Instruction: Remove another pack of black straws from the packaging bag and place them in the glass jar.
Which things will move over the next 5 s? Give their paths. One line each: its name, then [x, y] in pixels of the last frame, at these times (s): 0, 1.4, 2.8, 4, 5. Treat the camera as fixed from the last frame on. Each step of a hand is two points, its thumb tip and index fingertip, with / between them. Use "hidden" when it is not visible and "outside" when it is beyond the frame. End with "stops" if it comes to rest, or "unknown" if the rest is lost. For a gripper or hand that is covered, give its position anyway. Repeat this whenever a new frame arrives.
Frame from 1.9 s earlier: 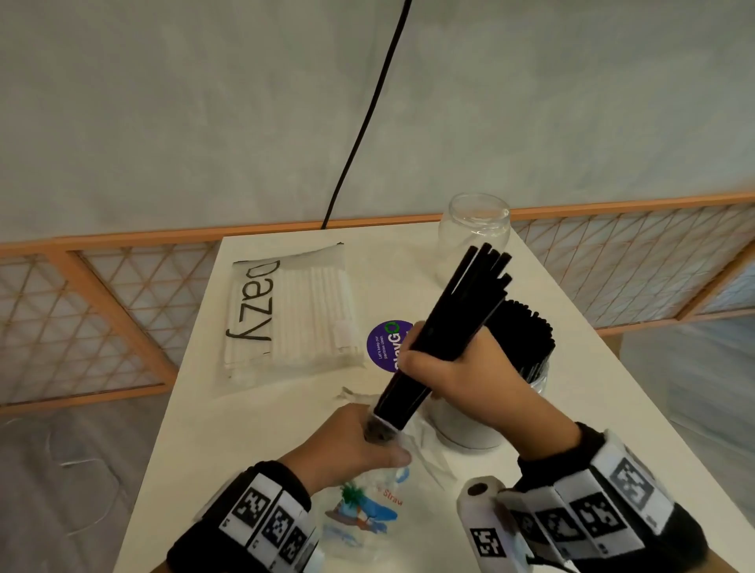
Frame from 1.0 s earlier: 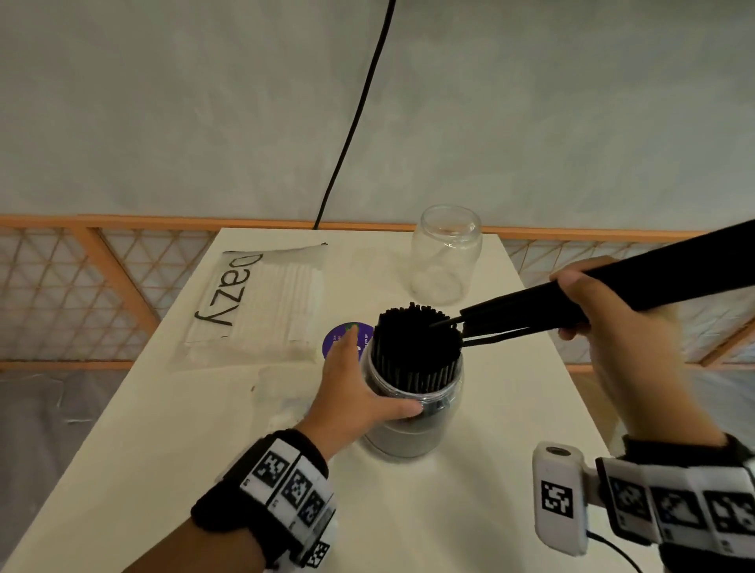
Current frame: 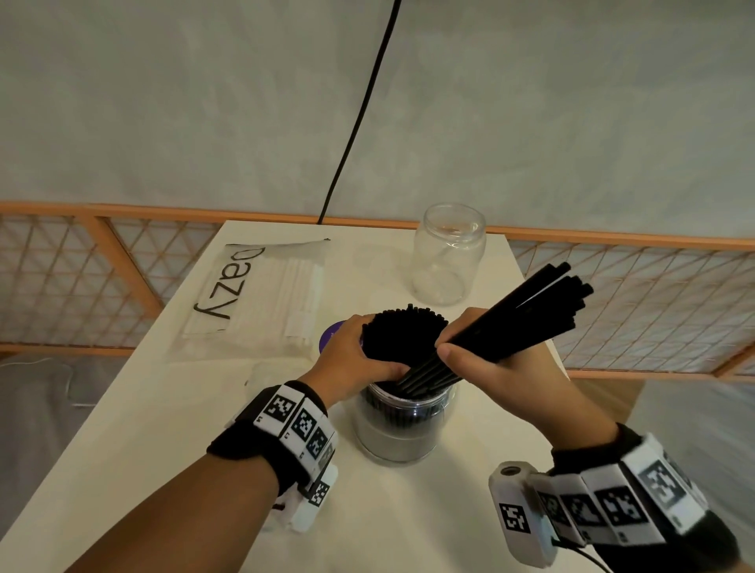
bunch of black straws: [498, 331] [393, 354] hidden hidden hidden
clear plastic bag with tropical print: [271, 380] [271, 380] [271, 380] [271, 380] [278, 450]
left hand: [415, 370]/[392, 324] [427, 405]/[383, 303] [410, 394]/[403, 305] [422, 394]/[417, 307] [286, 415]/[248, 373]
right hand: [439, 349]/[435, 351] [400, 350]/[384, 328] [412, 386]/[428, 308] [402, 365]/[410, 300] [299, 368]/[300, 338]

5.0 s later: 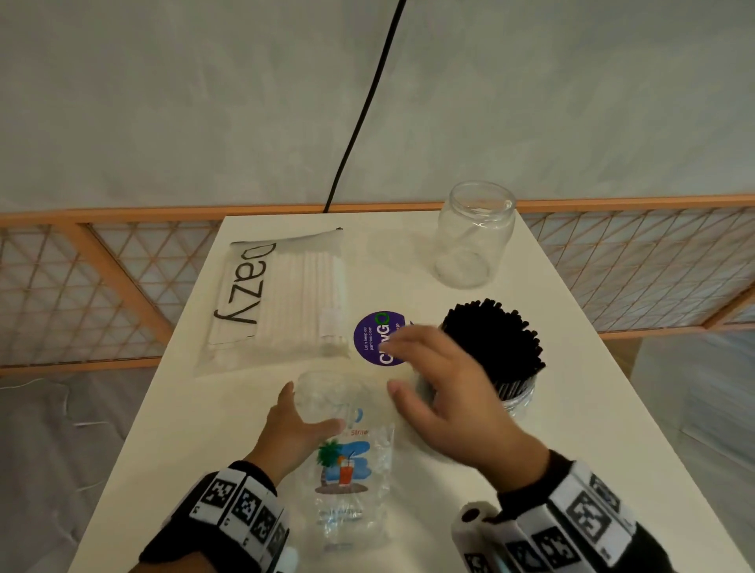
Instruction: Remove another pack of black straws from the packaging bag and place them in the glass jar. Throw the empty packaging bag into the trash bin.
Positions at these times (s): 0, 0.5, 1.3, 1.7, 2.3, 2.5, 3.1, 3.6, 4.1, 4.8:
clear plastic bag with tropical print: [343, 458] [314, 436] [651, 347] [739, 410] outside outside outside [740, 522] [695, 530] [667, 534]
left hand: [344, 421]/[291, 380] [335, 369]/[329, 390] [551, 352]/[583, 224] [630, 373]/[638, 350] outside outside outside/[744, 467] [752, 549]/[683, 486] [726, 543]/[675, 501] [735, 544]/[676, 493]
right hand: [388, 378]/[376, 344] [312, 475]/[332, 353] [630, 278]/[627, 259] [731, 312]/[687, 313] outside outside outside outside/[746, 506] [715, 519]/[710, 517] [690, 540]/[678, 542]

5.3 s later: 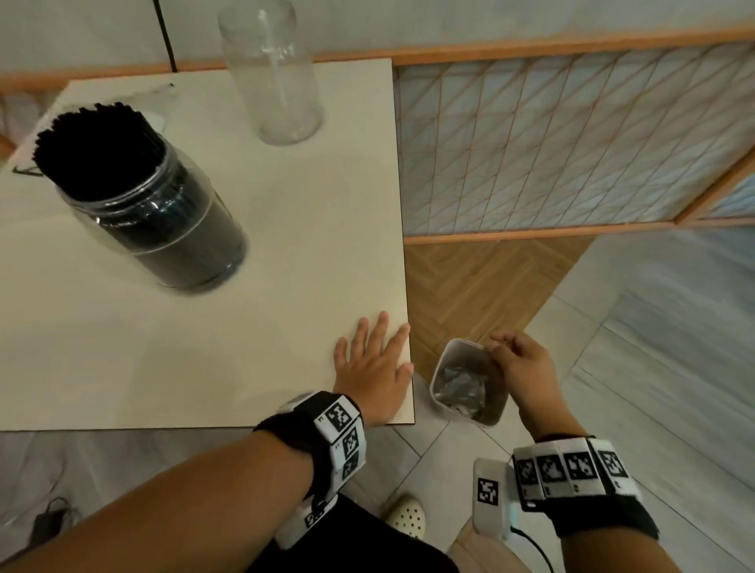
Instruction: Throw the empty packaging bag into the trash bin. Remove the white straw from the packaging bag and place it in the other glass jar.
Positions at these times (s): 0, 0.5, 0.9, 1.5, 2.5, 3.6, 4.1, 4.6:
glass jar of black straws: [159, 213] [159, 213] [159, 213] [163, 183] [187, 91] [229, 72] stops
clear glass jar: [271, 73] [271, 73] [271, 73] [271, 73] [280, 77] [188, 167] [172, 169] [163, 173]
Dazy zip bag of white straws: [124, 100] [124, 100] [124, 100] [124, 100] [124, 100] [124, 100] [147, 180] [149, 173]
left hand: [408, 361]/[405, 321] [286, 361]/[300, 348] [79, 283]/[108, 271] [105, 177]/[118, 122] [180, 78]/[150, 30] [146, 116]/[146, 98] [45, 202]/[8, 205] [28, 201]/[29, 207]
right hand: [492, 342]/[487, 335] [326, 221]/[311, 210] [71, 182]/[167, 128] [137, 175]/[160, 113] [246, 56]/[255, 37] [151, 161]/[151, 165] [140, 170]/[121, 167] [126, 163]/[127, 165]

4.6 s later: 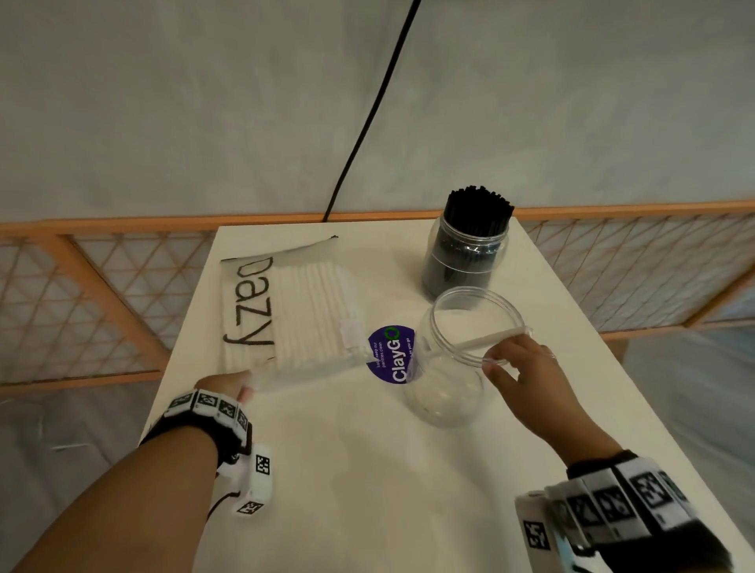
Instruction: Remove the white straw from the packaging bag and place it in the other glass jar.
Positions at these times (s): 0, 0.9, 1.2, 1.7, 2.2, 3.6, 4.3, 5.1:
clear glass jar: [462, 357] [479, 363] stops
Dazy zip bag of white straws: [293, 313] [295, 468] [306, 476] [301, 384] [327, 385] [347, 361] [400, 377] [362, 369]
left hand: [255, 374]/[254, 381] [222, 469]/[203, 476] [252, 445]/[242, 454] [246, 393]/[239, 364] [234, 279]/[238, 274] [548, 306]/[536, 270] [348, 260]/[347, 271] [272, 249]/[286, 253]
right hand: [485, 364]/[483, 366] [367, 454]/[381, 416] [347, 459]/[360, 453] [361, 427]/[355, 392] [431, 317]/[430, 313] [514, 311]/[534, 323] [557, 309]/[570, 325] [500, 280]/[485, 258]

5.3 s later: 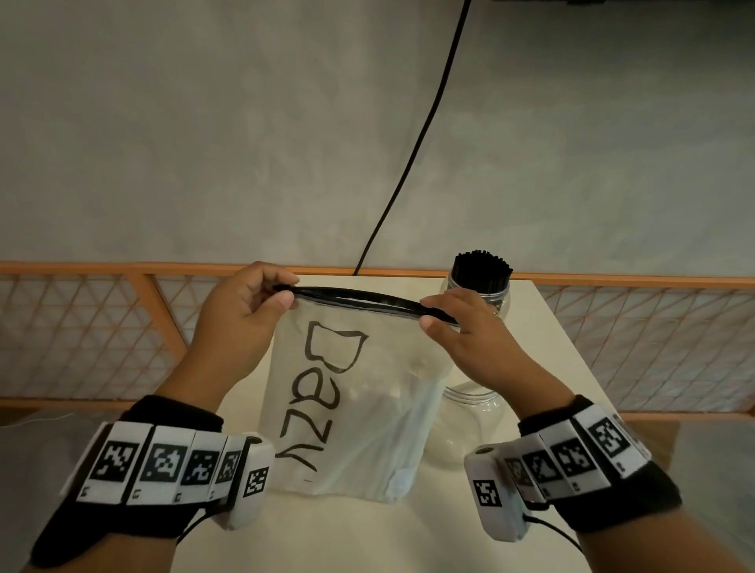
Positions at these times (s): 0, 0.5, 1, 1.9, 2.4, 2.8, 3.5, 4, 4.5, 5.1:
Dazy zip bag of white straws: [352, 393] [351, 412] [349, 423] [351, 407] [363, 405] [365, 401] [359, 412] [352, 430] [350, 440] [366, 452]
left hand: [289, 291]/[300, 281] [307, 315]/[292, 342] [264, 374]/[297, 334] [337, 424]/[316, 354] [335, 447]/[328, 342] [377, 398]/[353, 326] [341, 446]/[348, 344] [335, 443]/[344, 387] [363, 453]/[328, 339] [355, 462]/[346, 384]
right hand: [422, 318]/[417, 302] [428, 352]/[441, 371] [391, 442]/[407, 334] [395, 438]/[389, 374] [390, 442]/[406, 346] [384, 440]/[404, 339] [369, 418]/[388, 344] [377, 468]/[376, 394] [352, 428]/[358, 376] [396, 391]/[401, 383]

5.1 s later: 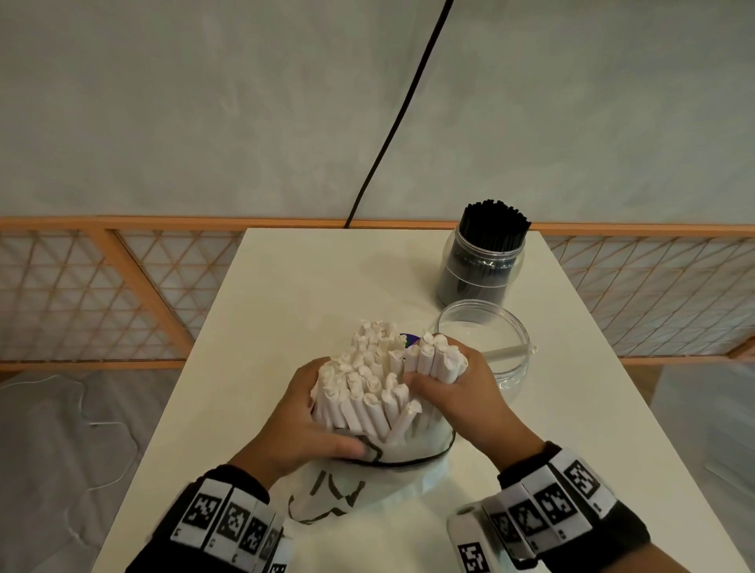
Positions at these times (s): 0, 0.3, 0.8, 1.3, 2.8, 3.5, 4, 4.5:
Dazy zip bag of white straws: [372, 447] [374, 451] [369, 424] [366, 423] [362, 436] [371, 430] stops
bunch of white wrapped straws: [432, 364] [453, 367] [594, 299] [633, 271] [497, 396] stops
bunch of white wrapped straws: hidden hidden hidden hidden [410, 380] [529, 303] [584, 289] [578, 293]
left hand: [360, 461]/[345, 366] [362, 459]/[348, 380] [353, 410]/[336, 366] [352, 411]/[334, 367] [363, 419]/[349, 370] [359, 409]/[348, 369] [356, 400]/[347, 370] [350, 399]/[342, 370]
right hand: [407, 380]/[412, 370] [428, 355]/[432, 339] [580, 244]/[583, 231] [638, 215]/[641, 208] [383, 411]/[395, 366] [528, 274]/[532, 251] [627, 243]/[621, 230] [588, 249]/[600, 240]

